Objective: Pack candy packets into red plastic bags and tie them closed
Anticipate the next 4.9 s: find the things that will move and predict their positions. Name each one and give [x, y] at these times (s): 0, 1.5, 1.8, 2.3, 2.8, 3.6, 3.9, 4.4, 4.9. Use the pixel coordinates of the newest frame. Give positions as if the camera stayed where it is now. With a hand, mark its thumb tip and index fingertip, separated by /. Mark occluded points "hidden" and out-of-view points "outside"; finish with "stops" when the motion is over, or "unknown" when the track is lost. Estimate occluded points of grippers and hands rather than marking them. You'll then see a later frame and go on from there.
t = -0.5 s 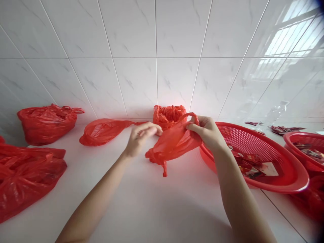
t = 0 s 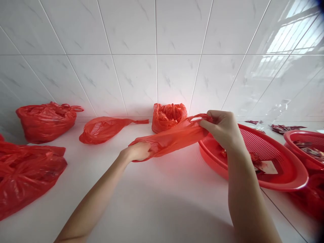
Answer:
red plastic bag: [167, 140] [160, 151] [160, 153] [160, 154] [161, 151] [163, 154] stops
handful of red candy packets: [255, 162] [255, 162] [255, 162] [255, 162] [255, 162] [255, 162] [255, 162] [243, 156] [233, 152]
left hand: [155, 154]/[146, 154] [154, 156]/[147, 156] [149, 160]/[142, 156] [151, 156]/[153, 159] [150, 160]/[146, 162] unknown
right hand: [200, 123]/[209, 128] [177, 155]/[171, 157] [182, 157]/[175, 153] [176, 155]/[170, 154] [176, 154]/[176, 153] [180, 143]/[174, 129] [232, 151]/[225, 132] unknown

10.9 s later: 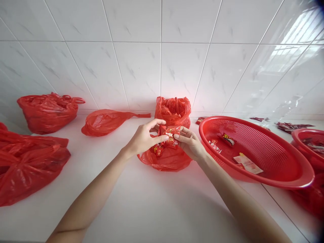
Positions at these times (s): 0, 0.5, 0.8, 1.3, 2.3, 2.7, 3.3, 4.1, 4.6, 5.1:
red plastic bag: [165, 158] [165, 158] [165, 158] [165, 158] [165, 158] [166, 153] [162, 136] [160, 144] [161, 158] [163, 150]
shiny red candy packet: [171, 132] [172, 133] [172, 138] [170, 140] [169, 159] [169, 159] hidden hidden hidden hidden
left hand: [169, 138]/[167, 125] [166, 132]/[171, 128] [168, 133]/[169, 131] [166, 132]/[167, 136] [163, 129]/[163, 129] [144, 156]/[144, 157] [127, 107]/[126, 102] [150, 125]/[149, 113] [168, 134]/[174, 129] [159, 127]/[157, 106]
right hand: [175, 136]/[174, 131] [177, 137]/[175, 130] [173, 145]/[170, 135] [173, 150]/[166, 141] [170, 144]/[168, 137] [188, 151]/[182, 147] [196, 127]/[187, 121] [189, 133]/[187, 122] [175, 141]/[177, 125] [181, 126]/[177, 131]

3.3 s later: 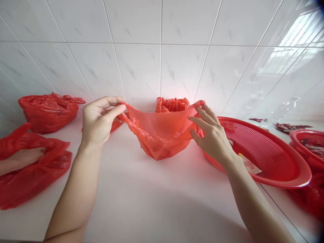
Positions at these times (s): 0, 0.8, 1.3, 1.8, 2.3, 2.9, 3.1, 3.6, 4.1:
red plastic bag: [162, 135] [160, 143] [161, 155] [163, 147] [172, 172] hidden [171, 180] [181, 174] [178, 175]
left hand: [128, 107]/[127, 103] [150, 125]/[150, 114] [167, 134]/[174, 129] [159, 127]/[157, 107] [161, 148]/[168, 140] [170, 141]/[175, 126] [167, 139]/[170, 127] [174, 163]/[182, 165] [168, 146]/[176, 124]
right hand: [195, 128]/[186, 121] [188, 133]/[187, 122] [175, 141]/[176, 125] [181, 126]/[176, 131] [179, 126]/[179, 132] [166, 146]/[183, 157] [174, 133]/[181, 153] [177, 133]/[169, 139] [179, 132]/[171, 138]

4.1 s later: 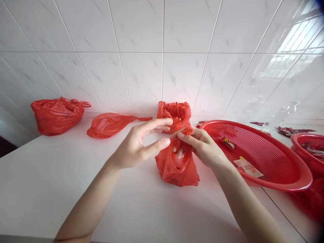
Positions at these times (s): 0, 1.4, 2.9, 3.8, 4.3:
red plastic bag: [177, 165] [158, 153] [181, 160] [104, 161] [18, 161]
left hand: [169, 147]/[176, 126] [151, 123]/[149, 126] [184, 143]/[181, 153] unknown
right hand: [179, 134]/[172, 139] [174, 156]/[176, 166] [185, 128]/[181, 134] [183, 135]/[181, 128] [172, 177]/[166, 168]

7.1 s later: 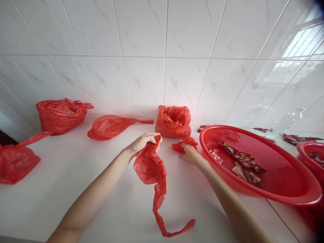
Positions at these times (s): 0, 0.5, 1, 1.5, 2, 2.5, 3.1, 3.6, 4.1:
red plastic bag: [151, 167] [160, 154] [165, 144] [166, 144] [172, 146] [167, 166] [162, 153] [165, 149] [161, 154]
left hand: [156, 143]/[159, 143] [157, 136]/[159, 134] [162, 146]/[165, 139] [160, 138]/[159, 132] [146, 152]/[149, 137] [158, 147]/[164, 154] [151, 151]/[156, 146] [143, 149]/[148, 144] [149, 151]/[157, 141]
right hand: [181, 155]/[179, 149] [165, 160]/[167, 160] [172, 143]/[171, 143] [174, 141]/[177, 145] [191, 129]/[194, 134] [176, 141]/[175, 135] [174, 152]/[176, 156] [186, 157]/[184, 158] [179, 152]/[181, 151]

